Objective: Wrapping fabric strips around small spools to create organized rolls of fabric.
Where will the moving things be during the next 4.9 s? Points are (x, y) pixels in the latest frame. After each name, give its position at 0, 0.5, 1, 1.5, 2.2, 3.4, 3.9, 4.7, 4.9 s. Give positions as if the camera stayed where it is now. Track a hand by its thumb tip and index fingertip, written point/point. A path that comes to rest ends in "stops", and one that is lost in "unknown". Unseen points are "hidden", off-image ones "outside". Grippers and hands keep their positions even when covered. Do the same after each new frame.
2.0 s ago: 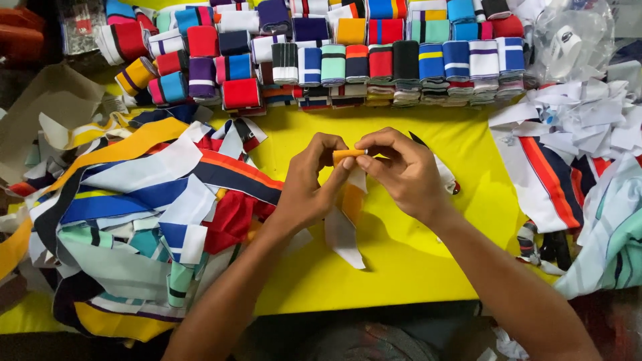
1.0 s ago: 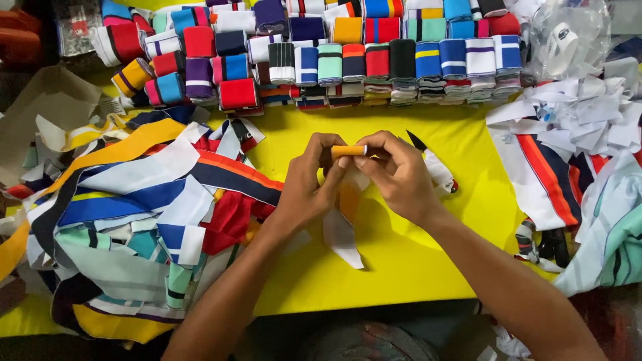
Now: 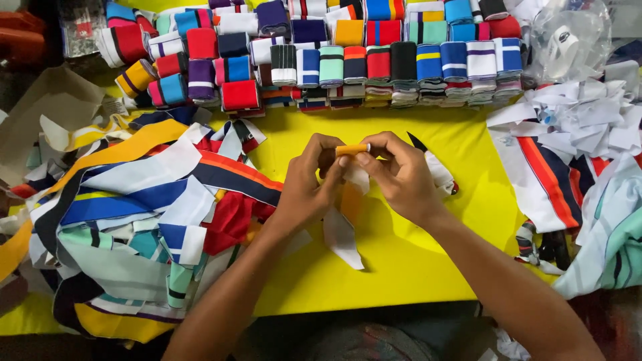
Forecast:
left hand: (346, 159)/(348, 148) (343, 159)/(346, 147) (331, 155)/(347, 149) (351, 161)/(347, 136) (353, 161)/(349, 140) (338, 154)/(350, 143) (348, 164)/(355, 153) stops
right hand: (363, 156)/(361, 152) (362, 160)/(358, 151) (371, 160)/(362, 148) (361, 158)/(357, 143) (365, 153)/(361, 140) (369, 159)/(366, 145) (366, 152)/(359, 137) (367, 158)/(365, 151) (365, 159)/(364, 151)

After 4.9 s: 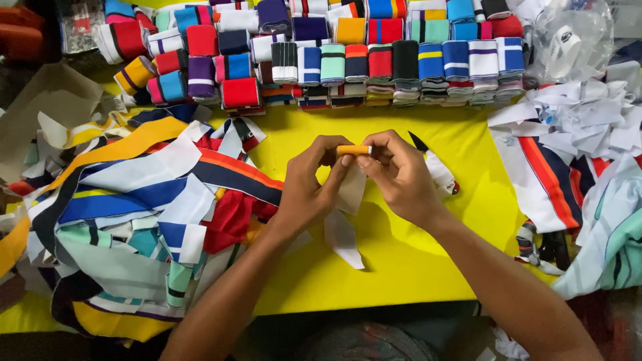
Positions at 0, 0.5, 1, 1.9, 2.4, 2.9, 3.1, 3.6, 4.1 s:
orange and white fabric strip roll: (353, 150) (351, 146) (351, 157) (342, 143) (350, 150) (353, 159) (352, 161) (344, 159) (354, 149)
left hand: (348, 159)/(352, 143) (347, 159)/(350, 141) (327, 148)/(344, 142) (342, 153)/(342, 137) (346, 161)/(350, 144) (336, 159)/(348, 147) (335, 155)/(348, 148) (353, 165)/(343, 130) (349, 162)/(349, 149)
right hand: (366, 159)/(364, 151) (367, 157)/(366, 145) (370, 155)/(364, 144) (351, 167)/(351, 125) (364, 158)/(362, 145) (368, 159)/(363, 146) (375, 157)/(362, 148) (358, 164)/(353, 149) (367, 154)/(365, 143)

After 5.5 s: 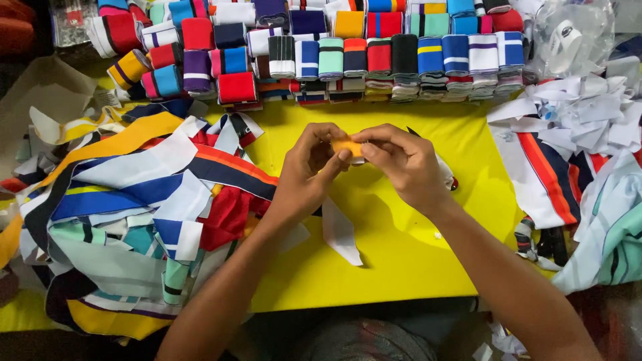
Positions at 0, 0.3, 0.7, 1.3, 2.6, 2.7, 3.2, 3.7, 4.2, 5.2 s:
left hand: (347, 152)/(345, 137) (350, 156)/(349, 138) (350, 153)/(347, 134) (352, 158)/(353, 141) (355, 159)/(357, 144) (353, 158)/(356, 144) (350, 157)/(354, 145) (353, 157)/(353, 141) (347, 151)/(350, 138) (337, 150)/(342, 135)
right hand: (365, 145)/(356, 138) (361, 150)/(358, 135) (362, 147)/(359, 132) (364, 148)/(354, 125) (364, 151)/(358, 150) (364, 152)/(358, 151) (365, 150)/(356, 150) (363, 148)/(354, 141) (364, 147)/(358, 138) (368, 145)/(361, 143)

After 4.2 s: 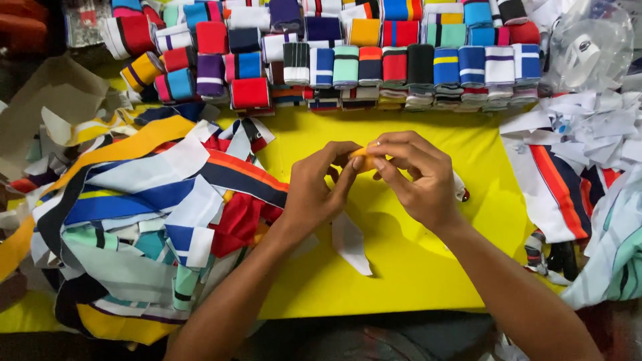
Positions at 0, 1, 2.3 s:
orange and white fabric strip roll: (365, 156) (367, 153) (264, 68)
left hand: (360, 160)/(362, 147) (349, 158)/(355, 143) (249, 83)/(239, 69)
right hand: (378, 157)/(371, 148) (381, 155)/(374, 153) (263, 51)/(262, 51)

